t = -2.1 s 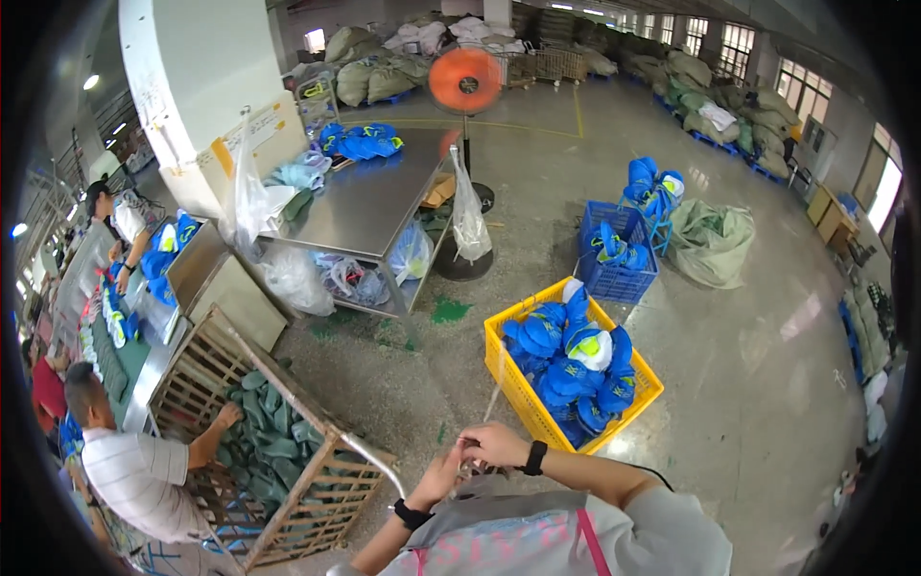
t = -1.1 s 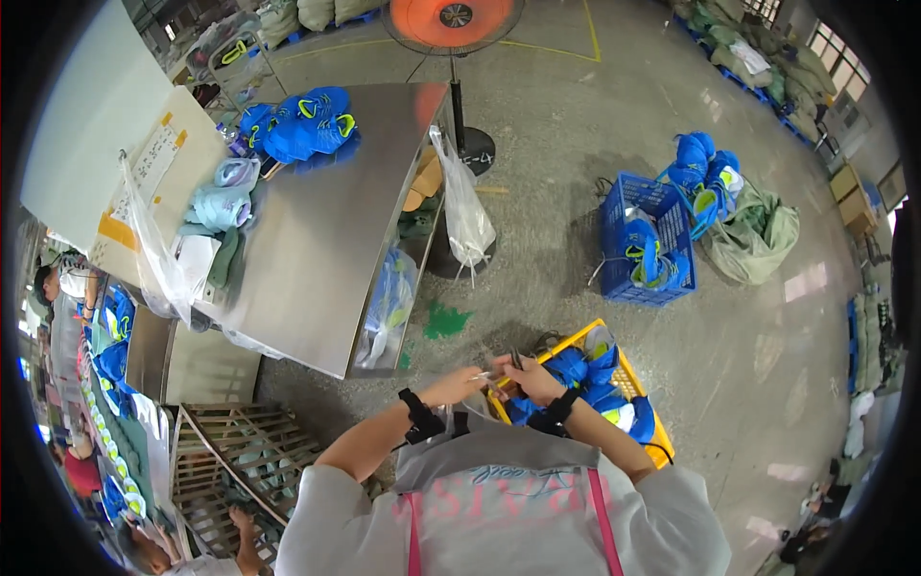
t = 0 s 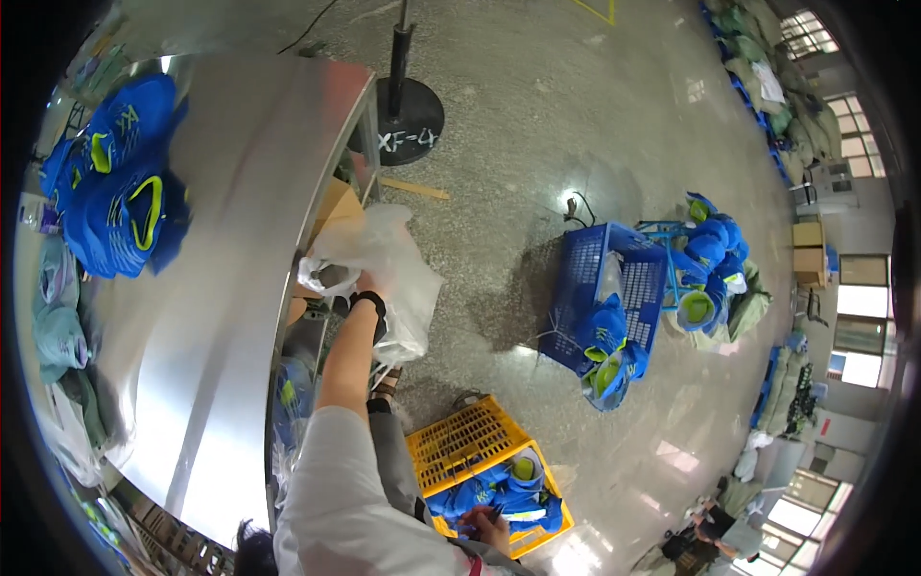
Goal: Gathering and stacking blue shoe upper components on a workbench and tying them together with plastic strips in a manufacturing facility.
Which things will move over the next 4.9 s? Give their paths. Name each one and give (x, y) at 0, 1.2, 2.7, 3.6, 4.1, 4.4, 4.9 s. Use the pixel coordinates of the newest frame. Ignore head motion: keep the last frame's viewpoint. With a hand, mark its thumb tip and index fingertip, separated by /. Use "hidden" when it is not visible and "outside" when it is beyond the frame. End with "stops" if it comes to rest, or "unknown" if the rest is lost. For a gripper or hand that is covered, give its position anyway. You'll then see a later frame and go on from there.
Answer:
stack of blue shoe uppers: hidden (500, 509) hidden (210, 409) (179, 399) (166, 376) (163, 374)
strung stack of blue shoe uppers: hidden (459, 460) outside (192, 413) (173, 460) (173, 452) (185, 427)
small dark thread snips: (494, 514) hidden hidden (292, 506) (252, 450) (201, 451) hidden
left hand: (434, 281)/(429, 281) (385, 547)/(386, 539) outside/(223, 573) (239, 555)/(195, 543) (225, 534)/(183, 529) (189, 474)/(169, 459) (193, 494)/(186, 481)
right hand: (491, 518)/(488, 513) (522, 534)/(523, 527) unknown

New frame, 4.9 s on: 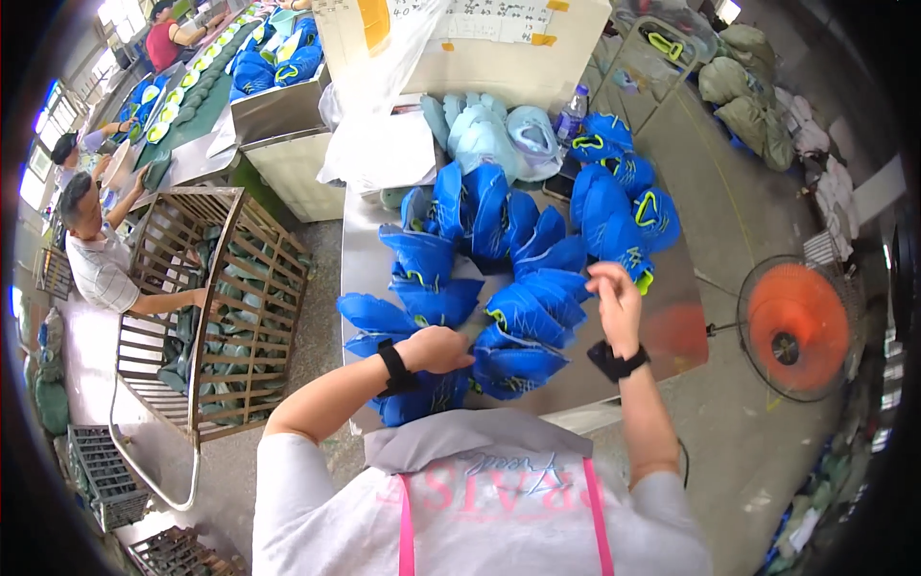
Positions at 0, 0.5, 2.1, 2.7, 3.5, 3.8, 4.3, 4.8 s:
stack of blue shoe uppers: (530, 302) (526, 291) (529, 286) (510, 302) (522, 308) (525, 301) stops
strung stack of blue shoe uppers: (424, 295) (429, 305) (420, 295) (414, 311) (424, 307) (433, 311) (431, 319) (426, 312)
left hand: (470, 363)/(462, 346) (485, 253)/(484, 240) (421, 223)/(423, 225) (468, 232)/(462, 217) (469, 243)/(471, 242) (474, 243)/(473, 238) (482, 234)/(478, 231) (452, 206)/(451, 203)
right hand: (602, 278)/(594, 273) (543, 238)/(535, 236) (548, 213)/(555, 213) (516, 230)/(514, 231) (514, 252)/(509, 244) (511, 251)/(502, 242) (509, 247)/(515, 240) (454, 213)/(456, 217)

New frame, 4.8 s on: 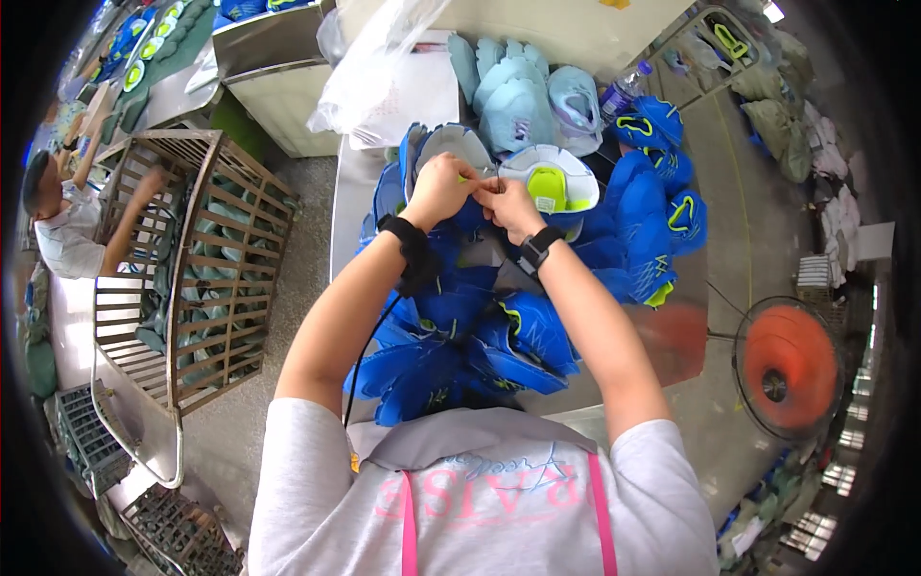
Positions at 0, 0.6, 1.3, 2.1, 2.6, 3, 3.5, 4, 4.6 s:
stack of blue shoe uppers: (544, 295) (544, 295) (558, 307) (572, 314) (554, 284) (555, 303) (629, 321) (209, 300) (181, 158)
strung stack of blue shoe uppers: (429, 302) (426, 290) (394, 258) stops
small dark thread snips: (489, 184) (516, 133) (577, 296) (600, 385) hidden hidden hidden hidden hidden
white tie strip: (476, 180) (436, 169) (360, 165) stops
left hand: (473, 182)/(471, 177) (436, 210)/(432, 193) (481, 364)/(481, 324) (522, 287)/(548, 249) (544, 245)/(538, 209) (559, 272)/(542, 243) (622, 303)/(611, 242) (140, 345)/(125, 278) (151, 176)/(150, 150)
right hand: (474, 190)/(475, 195) (469, 130)/(469, 149) (541, 379)/(564, 368) (576, 390)/(610, 374) (564, 365)/(587, 343) (562, 353)/(575, 333) (639, 391)/(672, 342) (310, 387)/(332, 305) unknown

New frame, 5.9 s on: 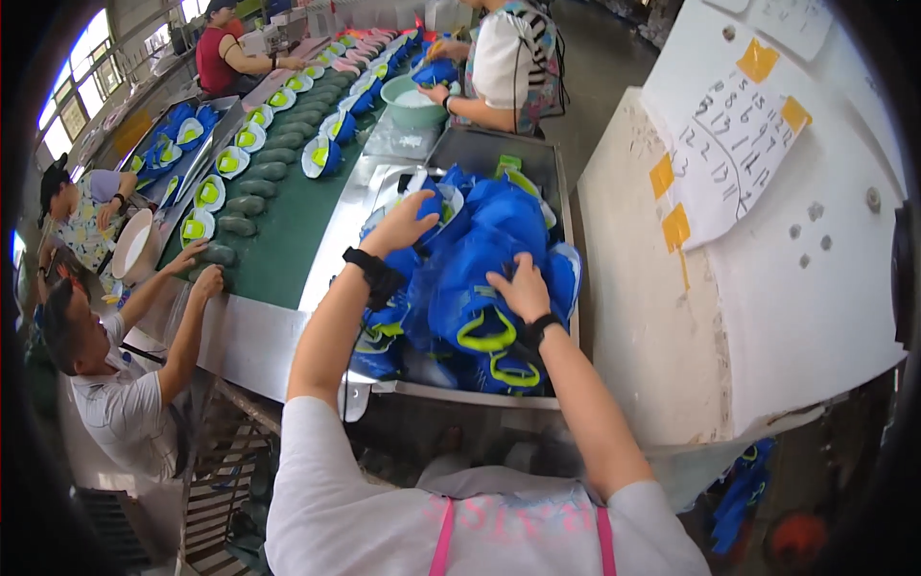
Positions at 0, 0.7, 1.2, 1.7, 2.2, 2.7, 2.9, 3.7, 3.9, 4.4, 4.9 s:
small dark thread snips: hidden hidden outside outside outside hidden hidden hidden hidden hidden (102, 493)
left hand: (445, 224)/(440, 199) (619, 476)/(640, 467) (609, 564)/(610, 555) (623, 567)/(617, 563) outside unknown
right hand: (493, 277)/(522, 256) (617, 559)/(601, 552) outside outside outside unknown

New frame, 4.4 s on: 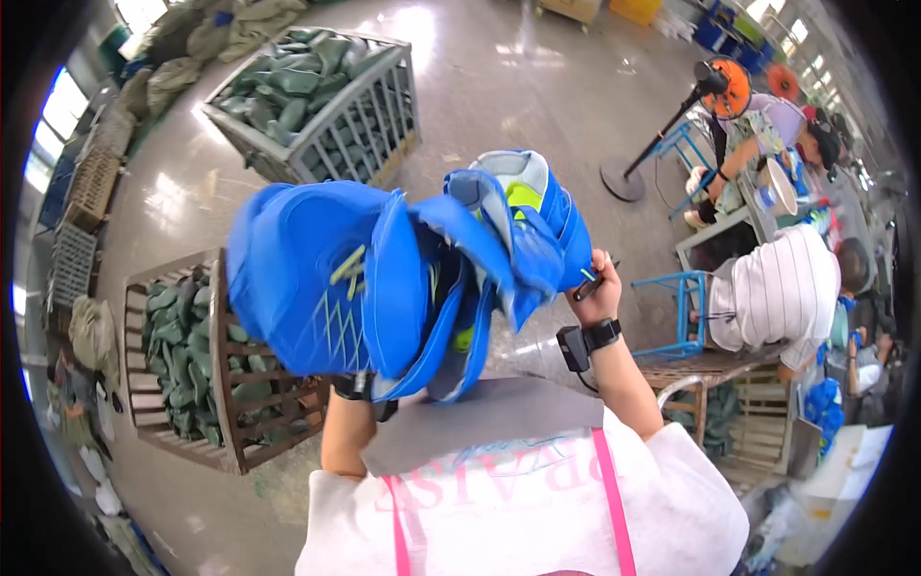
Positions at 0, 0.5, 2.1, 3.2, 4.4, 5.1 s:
strung stack of blue shoe uppers: (417, 266) (498, 147) (619, 32) (789, 85) (786, 159) (786, 159)
small dark thread snips: (593, 282) (611, 187) hidden (783, 86) hidden (680, 32)
white tie strip: hidden hidden hidden (775, 68) (781, 90) (691, 49)
left hand: (353, 282)/(369, 266) (455, 135)/(461, 139) (591, 16)/(590, 17) (778, 70)/(776, 70) (769, 84)/(769, 85) (703, 59)/(703, 63)
right hand: (606, 252)/(603, 266) (604, 182)/(603, 189) (647, 31)/(643, 33) (785, 86)/(781, 87) (757, 89)/(759, 94) (683, 35)/(683, 37)

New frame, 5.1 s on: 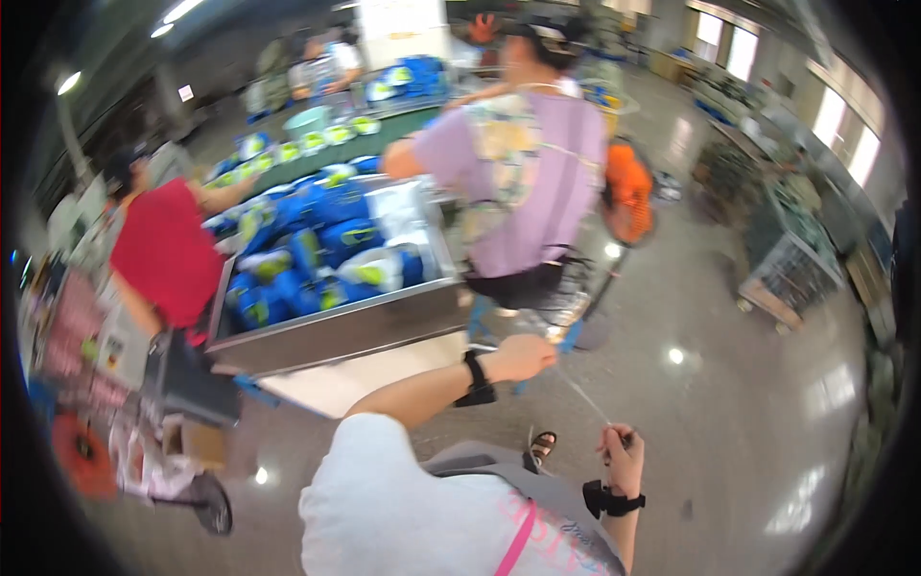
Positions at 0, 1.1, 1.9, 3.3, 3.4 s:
small dark thread snips: (616, 444) (750, 290) (717, 182) (635, 99) (634, 98)
white tie strip: (580, 392) (741, 277) (712, 174) (630, 97) (629, 97)
left hand: (551, 361)/(544, 359) (742, 258)/(738, 267) (708, 178)/(711, 181) (632, 96)/(633, 99) (631, 96)/(631, 99)
right hand: (613, 431)/(606, 431) (748, 288)/(746, 288) (713, 181)/(714, 182) (634, 98)/(633, 100) (633, 98)/(631, 100)

